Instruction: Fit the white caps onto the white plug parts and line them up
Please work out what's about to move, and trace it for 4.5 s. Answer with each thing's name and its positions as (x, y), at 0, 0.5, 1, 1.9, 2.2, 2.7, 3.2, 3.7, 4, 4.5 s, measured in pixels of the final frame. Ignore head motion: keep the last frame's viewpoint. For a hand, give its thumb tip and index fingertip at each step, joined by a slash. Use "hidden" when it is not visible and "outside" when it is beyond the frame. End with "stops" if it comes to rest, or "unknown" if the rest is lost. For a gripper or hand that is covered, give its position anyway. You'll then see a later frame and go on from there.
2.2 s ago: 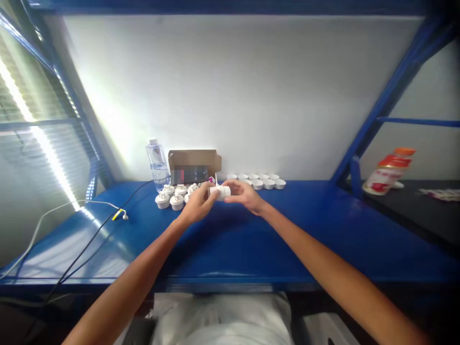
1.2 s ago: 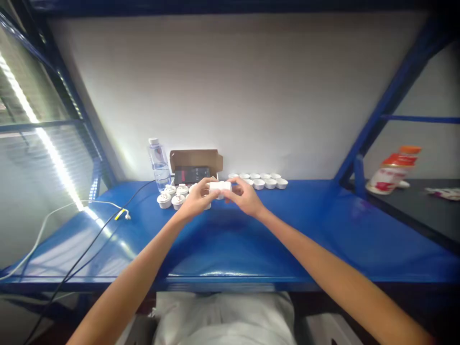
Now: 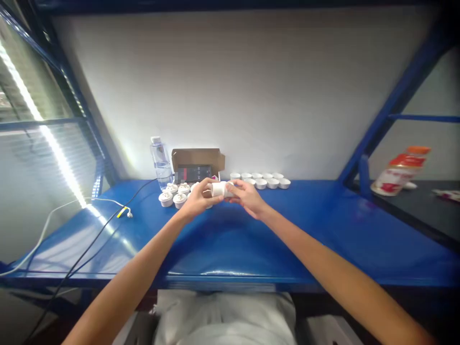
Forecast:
white cap: (229, 189) (225, 191) (229, 189) (228, 186) (228, 187) (228, 187) (232, 196) (230, 188) (242, 186) (224, 177)
white plug part: (218, 189) (213, 191) (218, 189) (216, 187) (216, 188) (216, 187) (220, 194) (220, 188) (238, 195) (224, 183)
left hand: (225, 197)/(221, 186) (216, 182)/(216, 199) (225, 198)/(224, 185) (223, 192)/(222, 185) (222, 190)/(222, 188) (223, 192)/(222, 186) (224, 201)/(229, 192) (228, 194)/(225, 187) (224, 197)/(222, 198) (215, 200)/(215, 198)
right hand: (225, 187)/(225, 186) (220, 199)/(222, 187) (226, 183)/(226, 189) (226, 188)/(225, 183) (224, 192)/(224, 183) (225, 190)/(224, 183) (231, 180)/(227, 198) (230, 181)/(229, 190) (235, 187)/(239, 188) (232, 183)/(229, 176)

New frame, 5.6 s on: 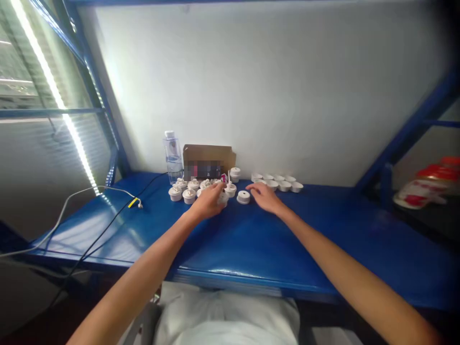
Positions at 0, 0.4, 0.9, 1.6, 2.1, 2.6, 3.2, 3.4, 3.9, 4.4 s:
white cap: (244, 196) (242, 192) (236, 196) (240, 195) (239, 193) (241, 193) (242, 192) (248, 189) (237, 176) (237, 176)
white plug part: (223, 199) (229, 203) (230, 203) (230, 193) (229, 193) (231, 193) (237, 198) (244, 197) (237, 182) (237, 182)
left hand: (225, 204)/(229, 191) (232, 210)/(234, 185) (236, 210)/(232, 191) (236, 198)/(232, 189) (235, 192)/(231, 190) (235, 199)/(230, 189) (239, 204)/(233, 197) (235, 204)/(233, 203) (228, 201)/(230, 199) (231, 208)/(235, 189)
right hand: (250, 190)/(244, 191) (241, 195)/(241, 189) (236, 200)/(233, 192) (238, 187)/(237, 196) (238, 189)/(236, 189) (239, 188)/(236, 189) (240, 190)/(243, 185) (245, 192)/(247, 187) (242, 196)/(238, 178) (254, 189)/(256, 170)

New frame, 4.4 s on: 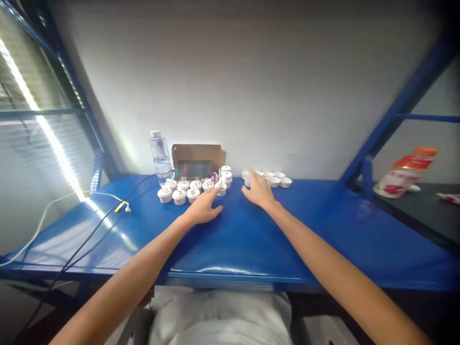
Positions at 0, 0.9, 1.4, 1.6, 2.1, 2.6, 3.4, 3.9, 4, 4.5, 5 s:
white cap: (249, 182) (234, 191) (225, 194) (227, 192) (228, 191) (225, 191) (223, 192) (227, 190) (228, 190) (235, 183) (234, 172)
white plug part: (221, 189) (222, 195) (223, 200) (216, 195) (218, 190) (215, 191) (213, 193) (218, 189) (220, 188) (228, 187) (235, 179)
left hand: (222, 208)/(226, 189) (225, 203)/(222, 196) (228, 208)/(224, 194) (224, 201)/(217, 190) (223, 195)/(219, 186) (221, 190)/(217, 187) (218, 183)/(221, 191) (218, 182)/(219, 185) (223, 190)/(219, 181) (220, 197)/(218, 183) (201, 191)/(200, 186)
right hand: (245, 187)/(246, 168) (234, 195)/(232, 187) (225, 201)/(223, 189) (227, 199)/(224, 187) (229, 183)/(226, 193) (224, 197)/(227, 185) (223, 198)/(223, 186) (229, 183)/(227, 185) (229, 183)/(228, 185) (235, 183)/(237, 179) (240, 176)/(237, 172)

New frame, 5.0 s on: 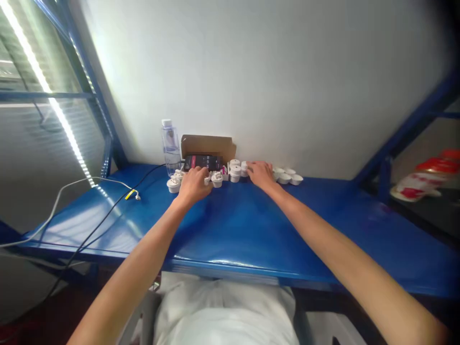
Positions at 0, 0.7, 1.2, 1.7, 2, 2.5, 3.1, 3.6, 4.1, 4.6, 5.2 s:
white cap: hidden (245, 192) (244, 175) (237, 186) (241, 182) (241, 184) (242, 180) (243, 182) (256, 177) (247, 168) (247, 168)
white plug part: (217, 179) (217, 179) (233, 188) (232, 193) (229, 182) (230, 184) (231, 179) (232, 180) (252, 185) (246, 175) (246, 175)
white cap: (273, 177) (273, 177) (273, 177) (273, 177) (273, 177) (273, 177) (273, 177) (273, 177) hidden hidden (236, 183)
white plug part: hidden hidden hidden hidden hidden hidden hidden hidden hidden (206, 185) (218, 190)
left hand: (210, 183)/(208, 177) (212, 187)/(213, 176) (230, 196)/(234, 180) (236, 200)/(235, 187) (232, 186)/(229, 179) (232, 179)/(231, 184) (233, 182)/(233, 176) (233, 181)/(233, 177) (214, 181)/(214, 177) (210, 184)/(211, 178) (212, 192)/(223, 188)
right hand: (249, 170)/(246, 166) (248, 187)/(245, 184) (242, 183)/(244, 172) (236, 195)/(234, 181) (238, 192)/(238, 176) (237, 194)/(239, 179) (240, 183)/(239, 180) (240, 182)/(240, 179) (255, 180)/(256, 171) (257, 180)/(254, 172) (237, 186)/(231, 185)

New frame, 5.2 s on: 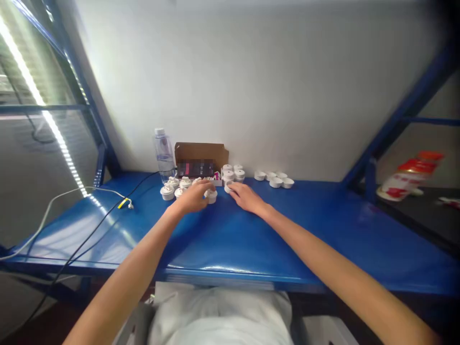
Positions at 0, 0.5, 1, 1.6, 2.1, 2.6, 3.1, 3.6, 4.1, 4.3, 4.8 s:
white cap: (229, 188) (246, 184) (238, 193) (243, 196) (230, 191) (229, 189) (227, 189) (229, 191) (230, 188) stops
white plug part: (211, 196) (212, 196) (216, 198) (217, 199) (220, 194) (218, 189) (216, 189) (218, 189) stops
left hand: (205, 198)/(216, 194) (212, 198)/(218, 192) (221, 204)/(220, 193) (222, 205)/(219, 196) (223, 200)/(221, 190) (222, 189)/(221, 184) (221, 186)/(220, 186) (224, 194)/(220, 184) (224, 196)/(222, 183) (220, 180)/(219, 186) (224, 191)/(222, 184)
right hand: (230, 191)/(225, 190) (244, 185)/(242, 185) (238, 187)/(238, 189) (244, 188)/(244, 189) (232, 196)/(228, 184) (227, 191)/(226, 185) (224, 193)/(225, 184) (227, 183)/(225, 186) (226, 184)/(225, 183) (223, 193)/(224, 180) (227, 185)/(225, 184)

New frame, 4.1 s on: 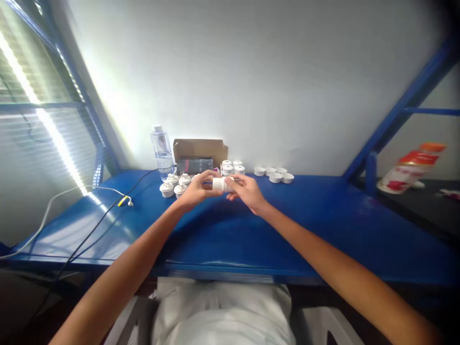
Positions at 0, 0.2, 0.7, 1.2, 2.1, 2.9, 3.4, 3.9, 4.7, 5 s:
white cap: (229, 184) (226, 181) (229, 183) (232, 184) (254, 177) (248, 164) stops
white plug part: (218, 184) (215, 181) (217, 182) (221, 182) (251, 186) (248, 171) stops
white cap: (259, 171) (259, 171) (259, 171) (259, 171) hidden (258, 172) (253, 179) (227, 187) stops
white plug part: hidden hidden hidden hidden hidden (197, 182) (199, 183) (225, 196) (217, 185) (217, 184)
left hand: (224, 192)/(221, 179) (219, 176)/(218, 182) (223, 187)/(221, 180) (225, 189)/(222, 175) (212, 182)/(210, 179) (199, 190)/(196, 183) (201, 188)/(201, 179) (227, 202)/(224, 185) (221, 183)/(222, 186) (223, 192)/(221, 180)
right hand: (225, 180)/(224, 180) (222, 189)/(223, 177) (226, 181)/(225, 180) (230, 173)/(228, 185) (246, 177)/(252, 179) (250, 182)/(252, 169) (246, 184)/(250, 176) (224, 191)/(224, 185) (227, 190)/(222, 182) (227, 180)/(225, 187)

